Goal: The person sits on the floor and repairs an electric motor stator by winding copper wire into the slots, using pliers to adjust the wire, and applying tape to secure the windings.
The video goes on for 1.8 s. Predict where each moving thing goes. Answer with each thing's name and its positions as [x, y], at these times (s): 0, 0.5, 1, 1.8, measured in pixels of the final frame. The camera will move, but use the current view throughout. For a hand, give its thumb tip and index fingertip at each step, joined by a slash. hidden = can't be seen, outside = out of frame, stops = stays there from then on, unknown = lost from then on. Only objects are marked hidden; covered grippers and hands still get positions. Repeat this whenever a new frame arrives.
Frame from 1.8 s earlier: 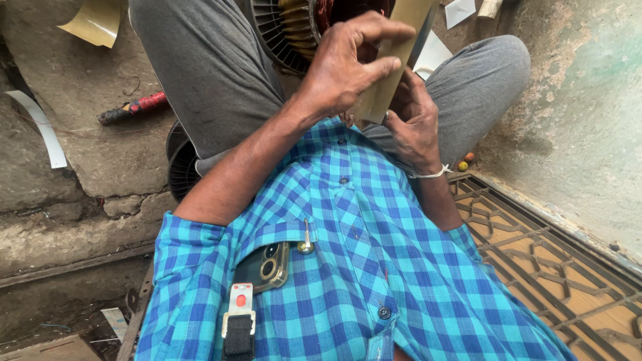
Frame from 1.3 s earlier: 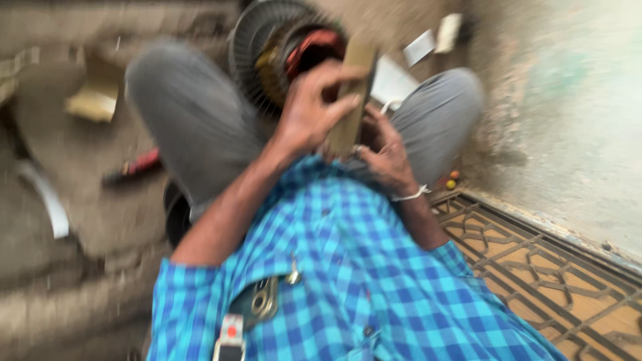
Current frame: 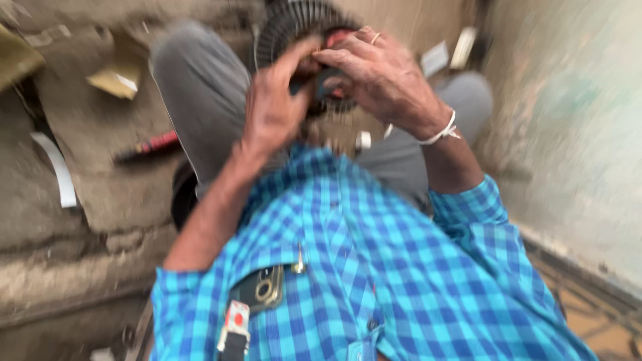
olive-gold insulation sheet: [323, 80] [395, 93] hidden hidden
finned motor stator with copper windings: [331, 55] [328, 90] [322, 103] [347, 103]
left hand: [314, 85]/[313, 44] [311, 105]/[290, 85] unknown
right hand: [340, 80]/[330, 57] [410, 86]/[415, 76] [394, 94]/[390, 99] [378, 84]/[391, 84]

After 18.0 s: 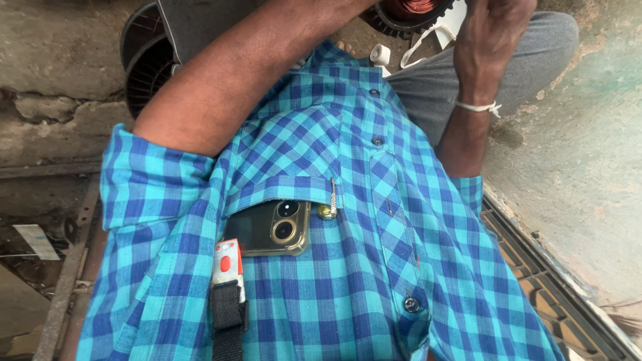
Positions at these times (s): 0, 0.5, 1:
finned motor stator with copper windings: [411, 10] outside outside

